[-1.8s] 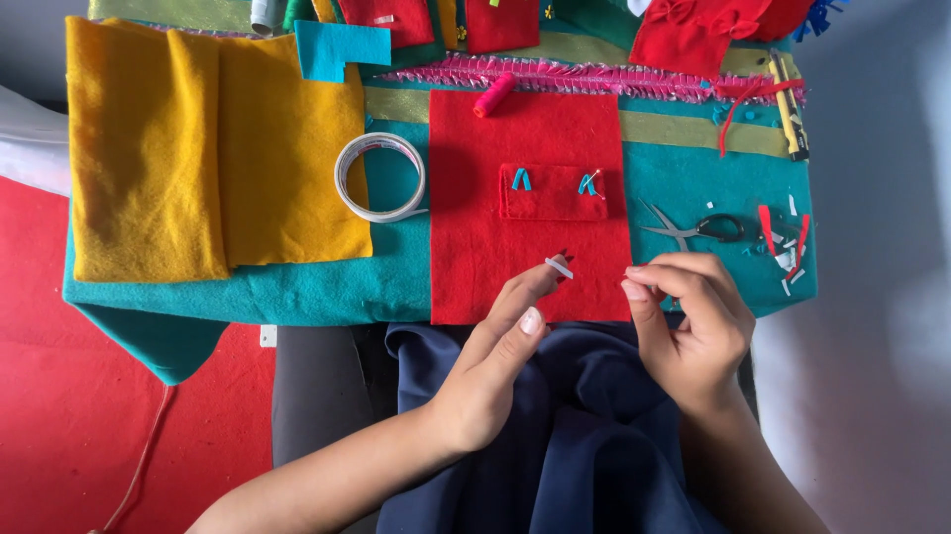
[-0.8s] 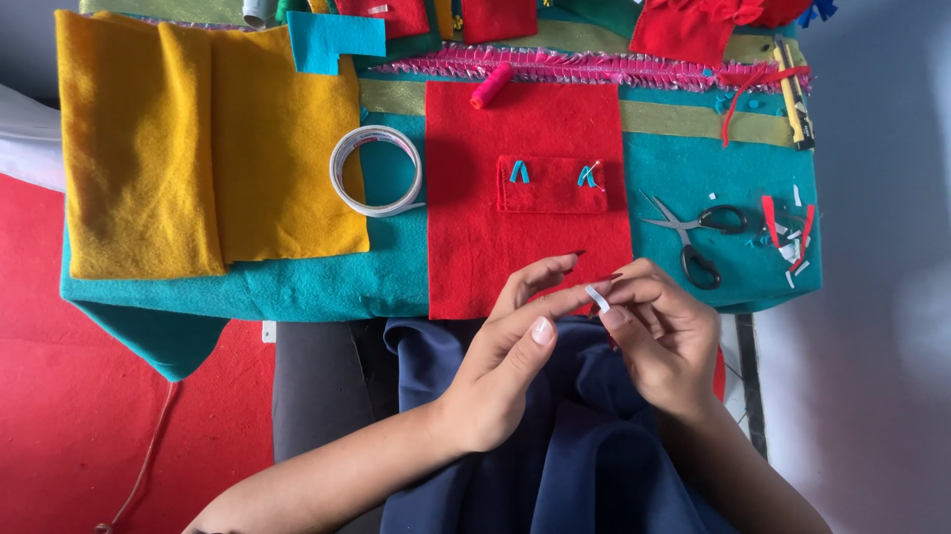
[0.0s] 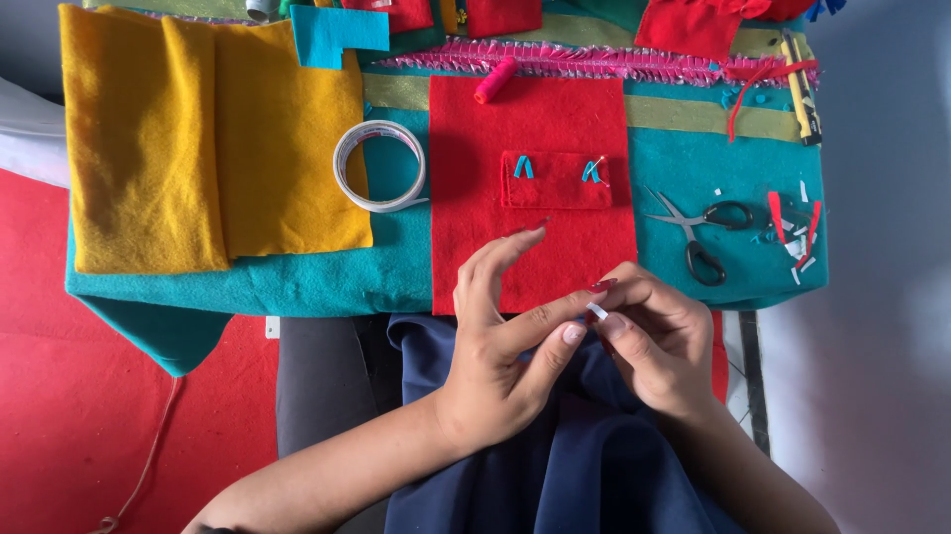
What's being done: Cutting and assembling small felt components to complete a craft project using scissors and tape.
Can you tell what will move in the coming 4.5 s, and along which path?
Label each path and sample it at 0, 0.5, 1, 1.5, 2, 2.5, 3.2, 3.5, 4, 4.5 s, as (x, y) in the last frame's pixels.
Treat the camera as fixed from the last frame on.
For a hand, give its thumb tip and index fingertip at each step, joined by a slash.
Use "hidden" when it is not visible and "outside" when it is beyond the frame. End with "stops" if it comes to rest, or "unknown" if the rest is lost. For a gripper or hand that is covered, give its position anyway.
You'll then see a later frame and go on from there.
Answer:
small white tape strip: (596, 310) (589, 313) (592, 314) (579, 292) (585, 300) (581, 298) (571, 264) (568, 266) (587, 252) (576, 261)
left hand: (577, 324)/(595, 293) (586, 318)/(595, 298) (585, 314)/(597, 297) (570, 300)/(524, 270) (584, 298)/(583, 298) (576, 294)/(579, 294) (559, 267)/(565, 281) (553, 263)/(557, 283) (563, 278)/(561, 283) (565, 275)/(569, 299)
right hand: (599, 318)/(591, 308) (596, 316)/(588, 311) (594, 316)/(583, 312) (590, 315)/(580, 308) (589, 314)/(582, 306) (590, 309)/(577, 296) (591, 318)/(572, 272) (589, 319)/(569, 274) (580, 327)/(581, 262) (571, 334)/(568, 272)

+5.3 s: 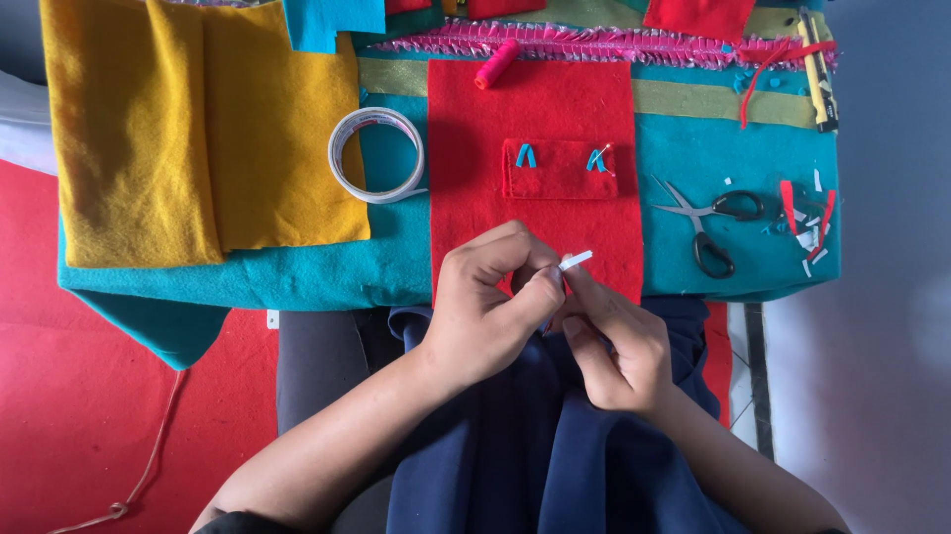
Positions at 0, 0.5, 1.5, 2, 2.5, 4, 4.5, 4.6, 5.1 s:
small white tape strip: (575, 260) (564, 256) (585, 269) (587, 276) (681, 216) (634, 135) (706, 106) (747, 96) (726, 113)
left hand: (555, 271)/(556, 294) (556, 270)/(546, 297) (579, 296)/(585, 295) (583, 299)/(590, 297) (577, 230)/(573, 223) (583, 175)/(578, 137) (610, 173)/(581, 142) stops
right hand: (571, 316)/(567, 267) (578, 316)/(569, 254) (604, 279)/(594, 286) (603, 282)/(596, 288) (692, 235)/(686, 233) (645, 141)/(643, 143) (715, 110)/(715, 116) (747, 103)/(746, 105) (730, 118)/(728, 117)

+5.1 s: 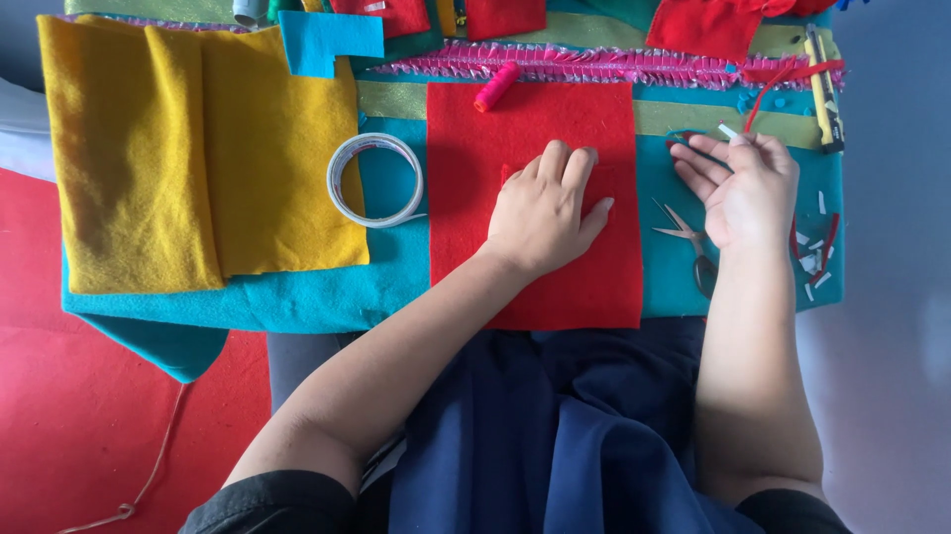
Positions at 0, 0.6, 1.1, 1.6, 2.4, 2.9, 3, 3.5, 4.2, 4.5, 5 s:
small white tape strip: (731, 133) (710, 146) (668, 148) (632, 194) (660, 191) (691, 178) (708, 169) (677, 154) (672, 207) (673, 214) (673, 258)
small teal felt piece: hidden (631, 160) (636, 161) (608, 178) (614, 182) (593, 176) (599, 180) (608, 212) (613, 256) (598, 261) (605, 270)
thin metal sewing pin: hidden hidden hidden (620, 182) (624, 184) (593, 162) (598, 167) (632, 195) (645, 186) stops
left hand: (609, 200)/(589, 160) (611, 200)/(593, 150) (608, 202)/(594, 156) (616, 198)/(600, 185) (599, 185)/(596, 199) (592, 185)/(588, 196) (594, 190)/(589, 200) (605, 220)/(601, 216) (607, 259)/(629, 209) (604, 262)/(621, 205) (593, 270)/(600, 217)
right hand: (735, 138)/(733, 137) (719, 153)/(717, 153) (687, 153)/(683, 153) (646, 202)/(642, 194) (673, 206)/(669, 202) (699, 192)/(696, 189) (718, 186)/(714, 183) (693, 165)/(686, 170) (692, 225)/(684, 213) (696, 231)/(686, 219) (697, 274)/(695, 263)

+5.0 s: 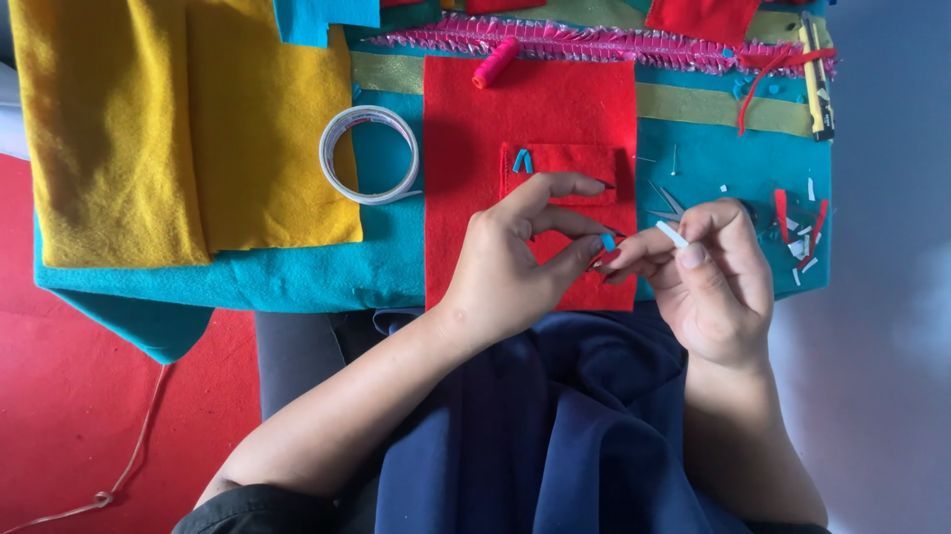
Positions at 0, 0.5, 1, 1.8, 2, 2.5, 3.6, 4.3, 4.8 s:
small white tape strip: (672, 234) (656, 257) (708, 251) (684, 252) (684, 250) (678, 251) (660, 257) (664, 338) (657, 339)
small teal felt piece: (608, 242) (607, 248) (602, 241) (613, 239) (616, 242) (611, 243) (593, 235) (632, 316) (644, 338)
left hand: (593, 244)/(602, 190) (599, 251)/(602, 195) (594, 225)/(588, 193) (604, 243)/(610, 216) (603, 248)/(614, 229) (603, 249)/(609, 225) (584, 222)/(585, 192) (604, 306)/(606, 271) (617, 332)/(625, 301)
right hand: (695, 250)/(692, 240) (673, 275)/(675, 266) (715, 273)/(721, 264) (702, 268)/(703, 261) (701, 268)/(702, 258) (694, 266)/(698, 260) (674, 274)/(678, 267) (678, 347)/(681, 329) (677, 352)/(678, 337)

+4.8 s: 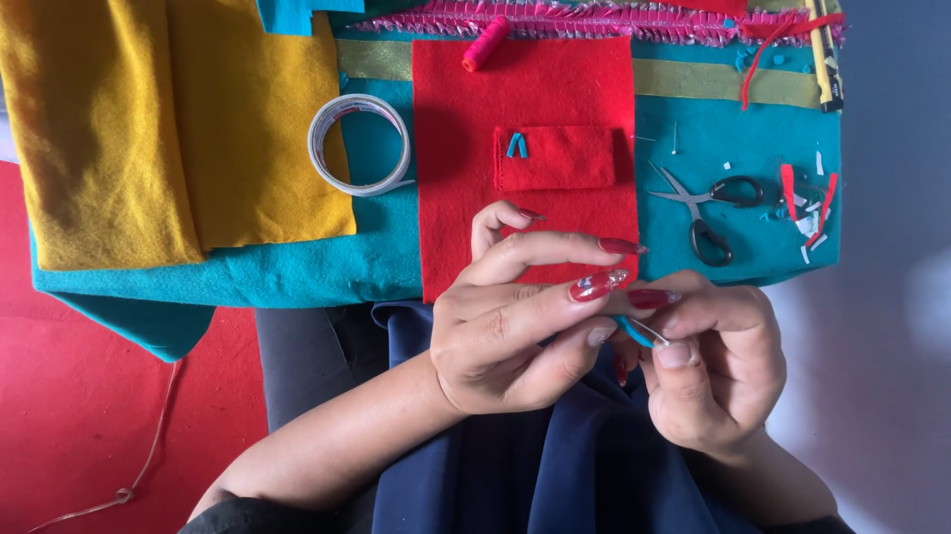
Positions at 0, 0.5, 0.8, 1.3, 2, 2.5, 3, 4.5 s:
small teal felt piece: (633, 331) (633, 333) (626, 322) (623, 317) (633, 314) (628, 308) (611, 286) (644, 302)
left hand: (602, 326)/(607, 295) (604, 324)/(607, 300) (606, 306)/(590, 280) (613, 297)/(600, 300) (617, 342)/(629, 339) (611, 336)/(641, 331) (610, 310)/(613, 311) (622, 315)/(636, 302)
right hand: (670, 344)/(671, 328) (663, 347)/(651, 331) (650, 342)/(645, 319) (640, 338)/(635, 314) (642, 352)/(656, 299) (635, 325)/(642, 303) (632, 301)/(639, 285) (655, 311)/(654, 301)

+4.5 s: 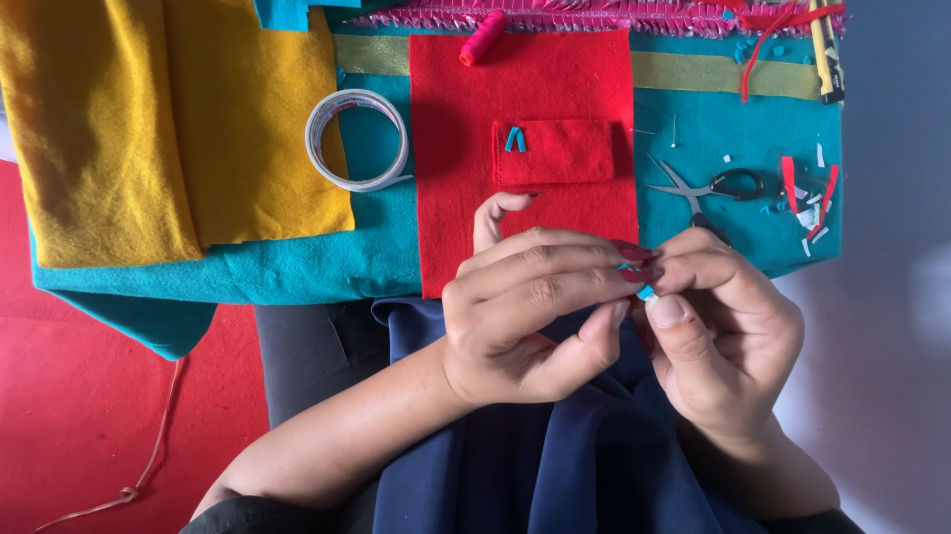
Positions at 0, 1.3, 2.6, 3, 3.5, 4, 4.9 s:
small white tape strip: hidden (625, 236) (659, 286) (660, 292) hidden hidden (604, 282)
small teal felt piece: (645, 291) (609, 232) (650, 283) (659, 286) (652, 298) (632, 279) (598, 247)
left hand: (623, 303)/(636, 290) (600, 251)/(589, 236) (648, 298)/(645, 285) (659, 304)/(654, 296) (647, 303)/(648, 301) (658, 298)/(648, 301) (590, 245)/(599, 242)
right hand: (656, 300)/(655, 290) (694, 234)/(720, 205) (671, 284)/(665, 283) (677, 296)/(667, 288) (669, 306)/(663, 311) (672, 305)/(664, 300) (642, 307)/(652, 319)

